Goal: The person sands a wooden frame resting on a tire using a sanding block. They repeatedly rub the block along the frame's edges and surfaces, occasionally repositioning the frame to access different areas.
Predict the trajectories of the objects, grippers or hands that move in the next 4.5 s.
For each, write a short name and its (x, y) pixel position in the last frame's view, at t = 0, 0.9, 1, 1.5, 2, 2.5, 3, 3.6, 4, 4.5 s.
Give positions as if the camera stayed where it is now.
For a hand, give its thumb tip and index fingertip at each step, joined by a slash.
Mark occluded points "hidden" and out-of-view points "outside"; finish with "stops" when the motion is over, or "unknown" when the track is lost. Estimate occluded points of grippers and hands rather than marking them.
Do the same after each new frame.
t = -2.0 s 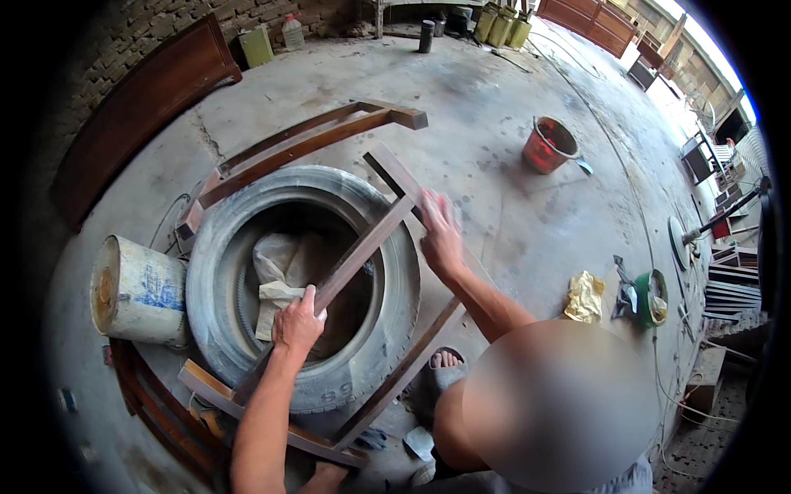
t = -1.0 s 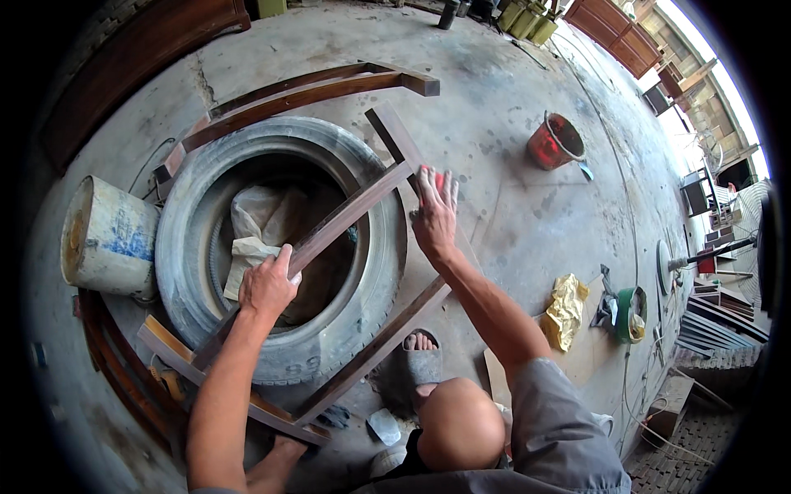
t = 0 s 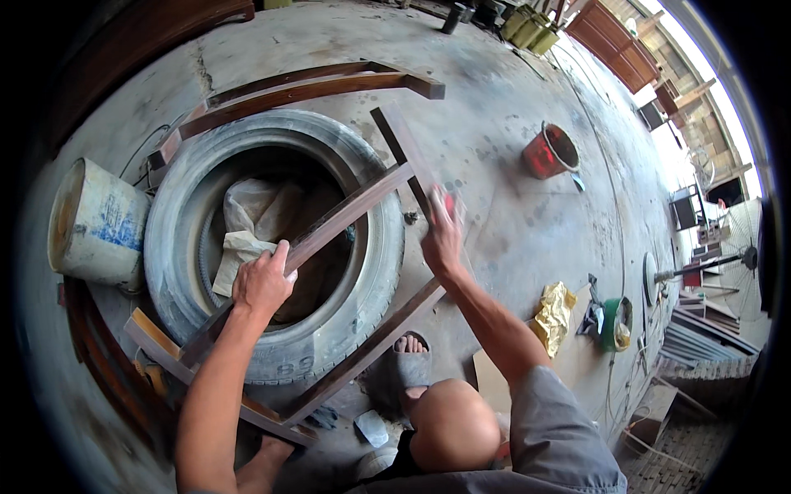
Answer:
red sanding block: (446, 204) (468, 264) (458, 276) (448, 288) (425, 313) (363, 364) (448, 160) (406, 175) (426, 169) (359, 210)
sanded wooden frame: (334, 224) (325, 215) (326, 216) (325, 213) (317, 224) (314, 230) (320, 229) (317, 235) (321, 229) (312, 241)
right hand: (439, 225)/(439, 191) (457, 289)/(455, 261) (449, 298)/(451, 271) (447, 309)/(438, 286) (430, 340)/(409, 330) (394, 377)/(369, 372) (441, 193)/(437, 163) (405, 211)/(388, 180) (420, 201)/(398, 173) (372, 232)/(354, 205)

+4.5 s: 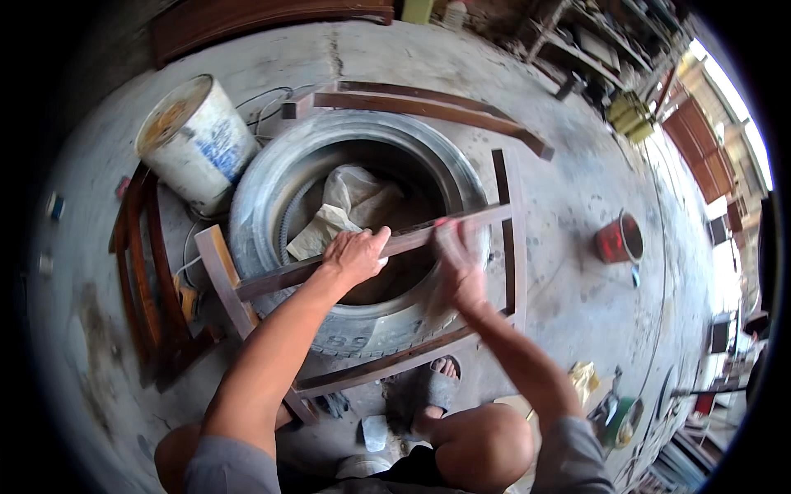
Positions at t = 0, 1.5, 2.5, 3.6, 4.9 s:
red sanding block: (450, 230) (386, 242) (310, 269) (261, 314) (275, 336)
sanded wooden frame: (398, 242) (334, 263) (334, 265) (336, 262) (328, 262)
left hand: (381, 260)/(378, 235) (228, 229)/(223, 222) (232, 225)/(227, 220) (232, 214)/(233, 221) (291, 371)/(289, 363)
right hand: (453, 253)/(448, 223) (393, 269)/(373, 246) (317, 299)/(293, 278) (286, 333)/(256, 323) (307, 372)/(276, 362)

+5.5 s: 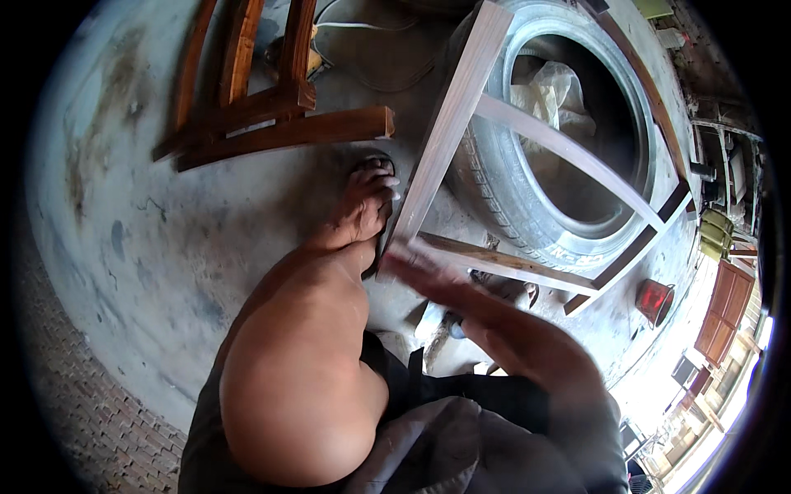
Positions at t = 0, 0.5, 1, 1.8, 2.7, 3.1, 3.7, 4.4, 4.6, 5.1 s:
red sanding block: (394, 258) (390, 273) (404, 243) (453, 174) (402, 254) (391, 253) (457, 261) (398, 254) (418, 260) (391, 252)
left hand: (386, 206)/(391, 196) (385, 208)/(392, 196) (378, 208)/(387, 198) (384, 204)/(391, 196) (377, 206)/(385, 194) (374, 204)/(383, 188) (293, 300)/(301, 277) (372, 212)/(385, 190) (378, 202)/(388, 188) (375, 206)/(382, 194)
right hand: (409, 277)/(388, 262) (400, 292)/(380, 279) (445, 227)/(410, 220) (451, 221)/(433, 189) (400, 288)/(390, 259) (391, 289)/(380, 260) (453, 287)/(449, 260) (403, 289)/(398, 259) (416, 291)/(410, 262) (397, 286)/(384, 256)

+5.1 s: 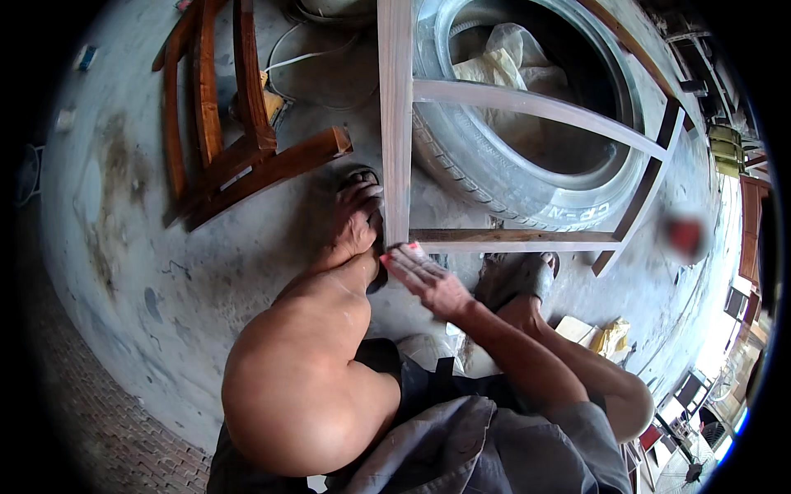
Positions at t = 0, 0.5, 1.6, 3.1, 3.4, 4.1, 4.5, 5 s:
red sanding block: (400, 254) (404, 239) outside hidden hidden hidden hidden hidden
dark grey rag: (435, 268) (435, 268) (435, 268) (512, 270) (578, 266) (664, 190) (586, 282) (606, 231)
sanded wooden frame: (538, 106) (538, 106) (538, 106) (538, 106) (538, 106) (538, 106) (584, 116) (575, 111)
left hand: (379, 214)/(382, 201) (383, 210)/(386, 198) (384, 215)/(390, 198) (372, 220)/(378, 212) (553, 300)/(577, 200) (635, 237)/(625, 209) (531, 125)/(545, 81) (519, 106)/(530, 88)
right hand: (415, 287)/(393, 260) (425, 280)/(397, 257) (429, 40)/(384, 13) (517, 280)/(510, 258) (593, 302)/(590, 258) (693, 209)/(675, 187) (586, 286)/(590, 281) (596, 240)/(615, 232)

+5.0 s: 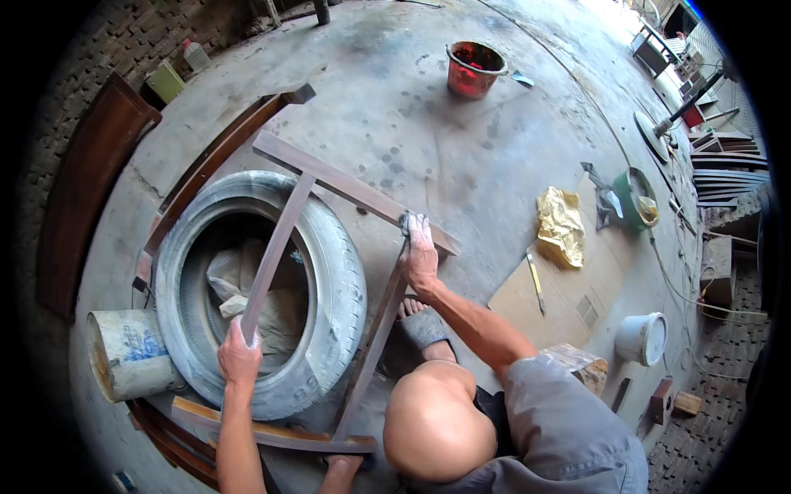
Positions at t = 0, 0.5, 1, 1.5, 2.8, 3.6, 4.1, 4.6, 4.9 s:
dark grey rag: (412, 225) (450, 248) (413, 226) (404, 224) (276, 144) (288, 143) (285, 145) (282, 151) (369, 190)
sanded wooden frame: (269, 264) (269, 267) (272, 265) (275, 279) (296, 286) (295, 288) (295, 285) (293, 288) (294, 279)
right hand: (415, 243)/(412, 217) (450, 262)/(448, 239) (414, 240)/(411, 217) (409, 243)/(395, 219) (289, 157)/(267, 140) (287, 158)/(267, 142) (299, 161)/(273, 144) (294, 165)/(269, 147) (378, 202)/(354, 183)

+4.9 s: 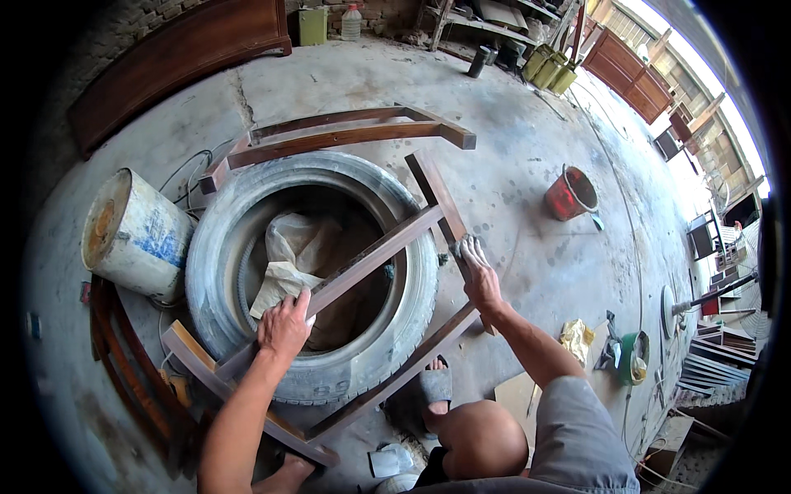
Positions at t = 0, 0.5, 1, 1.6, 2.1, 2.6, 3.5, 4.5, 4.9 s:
dark grey rag: (465, 252) (431, 214) (365, 262) (424, 228) (445, 222) (420, 237) (445, 215) (456, 243) (450, 221)
right hand: (469, 266)/(462, 241) (434, 233)/(428, 207) (376, 287)/(359, 261) (426, 251)/(413, 221) (452, 246)/(439, 215) (434, 252)/(409, 231) (451, 231)/(440, 206) (455, 258)/(450, 226) (452, 234)/(449, 210)

